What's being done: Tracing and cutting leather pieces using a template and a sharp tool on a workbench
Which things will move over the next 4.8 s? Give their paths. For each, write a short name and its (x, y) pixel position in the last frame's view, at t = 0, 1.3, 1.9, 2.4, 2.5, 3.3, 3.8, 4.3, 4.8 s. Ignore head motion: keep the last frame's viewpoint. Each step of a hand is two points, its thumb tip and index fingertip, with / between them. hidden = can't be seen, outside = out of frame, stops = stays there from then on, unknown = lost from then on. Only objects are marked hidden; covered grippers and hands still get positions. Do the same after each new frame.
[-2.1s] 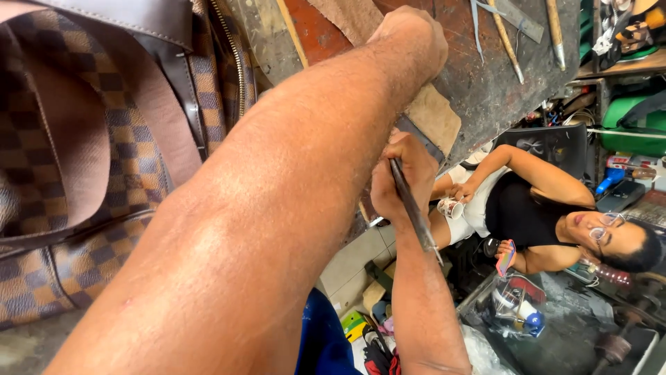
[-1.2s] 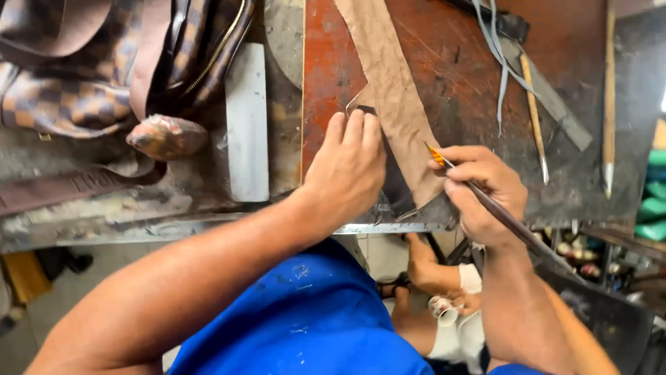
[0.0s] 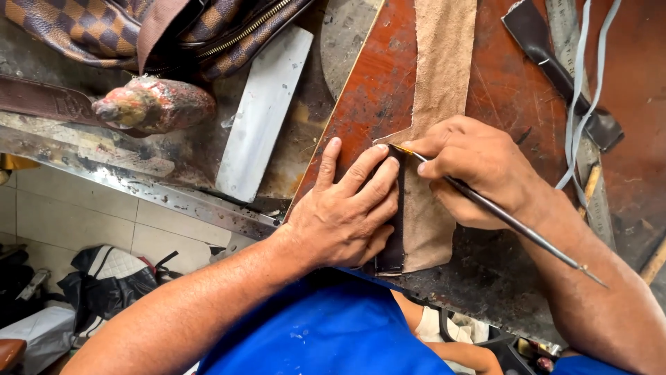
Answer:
metal cutting knife with orange tape: (491, 208) (445, 254) (443, 248) (432, 344) (431, 355) (493, 224) (493, 203) (488, 195) (488, 195)
long tan leather scrap: (441, 94) (441, 94) (441, 94) (441, 94) (441, 94) (441, 94) (441, 94) (434, 123) (434, 149)
left hand: (389, 225)/(396, 187) (386, 235)/(396, 184) (387, 233)/(398, 185) (393, 245)/(400, 181) (391, 250)/(399, 181) (387, 254)/(393, 181) stops
right hand: (430, 171)/(428, 175) (409, 198)/(413, 201) (409, 194)/(412, 197) (410, 283)/(410, 292) (410, 293)/(409, 307) (490, 259)/(492, 269) (482, 246)/(505, 235) (445, 231)/(459, 220) (449, 244)/(466, 229)

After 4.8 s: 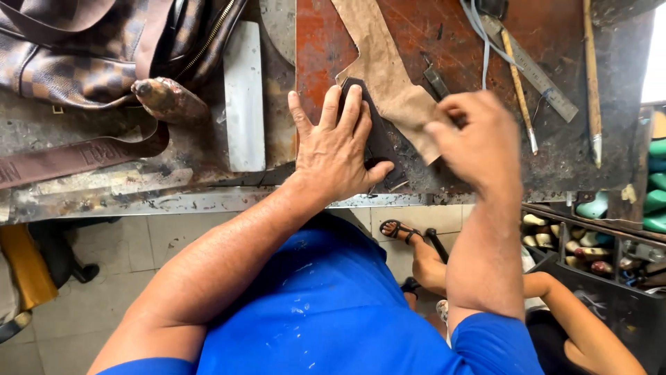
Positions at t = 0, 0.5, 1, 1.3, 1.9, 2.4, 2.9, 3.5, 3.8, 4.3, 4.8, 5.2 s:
metal cutting knife with orange tape: (438, 85) (497, 112) (443, 133) (434, 131) (430, 130) (422, 140) (432, 179) (425, 72) (435, 17) (467, 113) (509, 235) (486, 224)
long tan leather scrap: (381, 63) (374, 42) (374, 42) (374, 42) (374, 42) (374, 42) (374, 42) (379, 46) (401, 25) (435, 63) stops
right hand: (432, 133)/(438, 116) (492, 152)/(492, 136) (397, 106)/(391, 104) (389, 102)/(385, 101) (386, 100)/(382, 99) (383, 105)/(384, 110) (398, 142)/(399, 147) (420, 92)/(433, 93) (440, 51)/(452, 45) (469, 131)/(476, 130) (468, 207)/(448, 196) (427, 211)/(426, 218)

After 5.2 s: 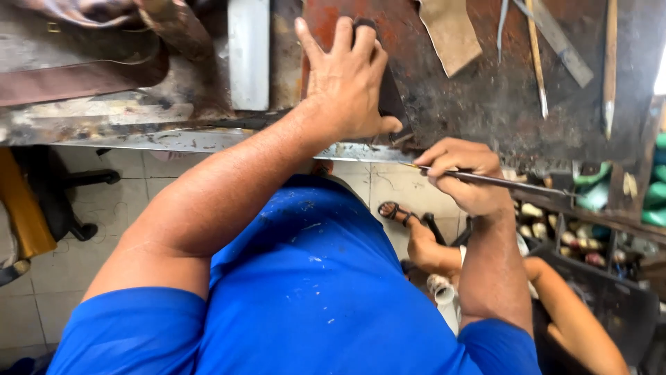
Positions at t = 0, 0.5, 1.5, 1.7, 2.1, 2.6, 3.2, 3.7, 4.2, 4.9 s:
metal cutting knife with orange tape: (489, 180) (486, 133) (493, 106) (487, 109) (487, 112) (487, 111) (508, 92) (471, 77) (465, 76) (465, 76)
dark pointed leather template: (390, 89) (390, 89) (390, 89) (390, 89) (390, 89) (390, 89) (390, 89) (390, 89) (368, 51) (294, 28)
pointed leather cutout, brown with tan back: hidden hidden hidden hidden hidden hidden hidden (403, 128) (387, 66) (381, 74)
left hand: (401, 127)/(375, 50) (402, 136)/(374, 47) (402, 125)/(377, 42) (402, 125)/(377, 41) (403, 128)/(378, 41) (405, 129)/(379, 44) (402, 132)/(379, 43) (385, 134)/(371, 61) (371, 145)/(396, 114) (323, 132)/(331, 97)
right hand: (430, 166)/(428, 173) (442, 141)/(445, 148) (431, 137)/(432, 133) (430, 136)/(431, 133) (430, 130)/(434, 133) (435, 130)/(438, 131) (460, 122)/(466, 122) (482, 94)/(481, 94) (427, 108)/(433, 95) (397, 124)/(407, 107)

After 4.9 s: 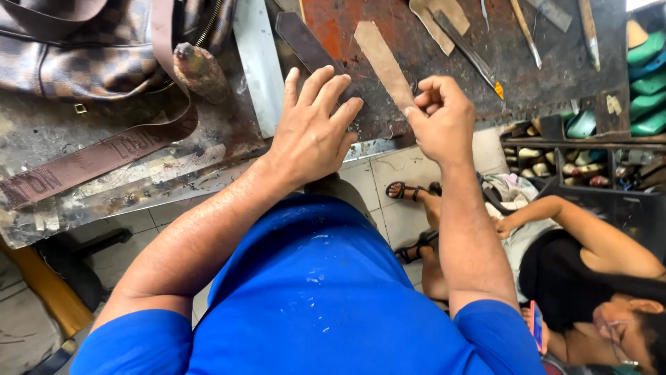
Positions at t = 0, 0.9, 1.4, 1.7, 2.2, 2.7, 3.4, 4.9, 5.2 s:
dark pointed leather template: (309, 50) (303, 84) stops
pointed leather cutout, brown with tan back: (385, 68) (378, 147) (317, 188) (268, 219) (145, 236) (101, 164) (108, 160) (120, 160) (119, 158)
left hand: (353, 137)/(357, 103) (352, 172)/(359, 139) (248, 233)/(248, 213) (207, 245)/(214, 246) (22, 278)/(53, 277) outside outside (0, 240)/(4, 195) (1, 243)/(4, 194)
right hand: (413, 110)/(419, 92) (381, 179)/(362, 139) (318, 191)/(316, 182) (283, 226)/(282, 220) (207, 244)/(204, 232) (143, 143)/(139, 128) (157, 140)/(157, 124) (157, 139)/(158, 127) (161, 139)/(166, 127)

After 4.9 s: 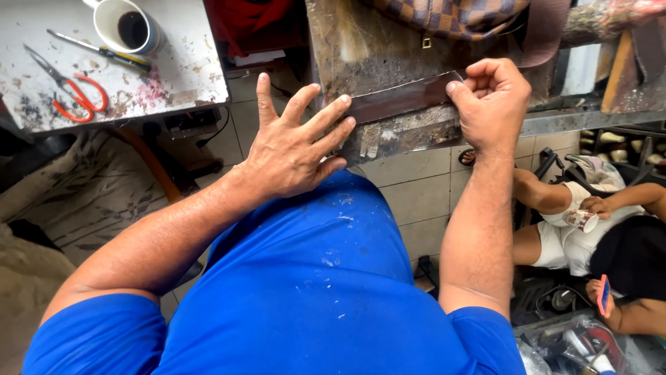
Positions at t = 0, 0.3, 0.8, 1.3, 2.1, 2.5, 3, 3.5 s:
dark pointed leather template: (650, 57) (650, 57) (650, 57) (650, 57) outside (661, 36) outside outside
left hand: (351, 162)/(351, 121) (346, 164)/(350, 119) (347, 166)/(351, 122) (345, 164)/(361, 119) (477, 216)/(484, 195) (585, 195)/(593, 180) (665, 143)/outside outside
right hand: (452, 82)/(467, 72) (454, 84)/(476, 72) (484, 91)/(502, 89) (465, 197)/(464, 202) (655, 80)/(660, 73) (643, 66)/(652, 50) outside outside

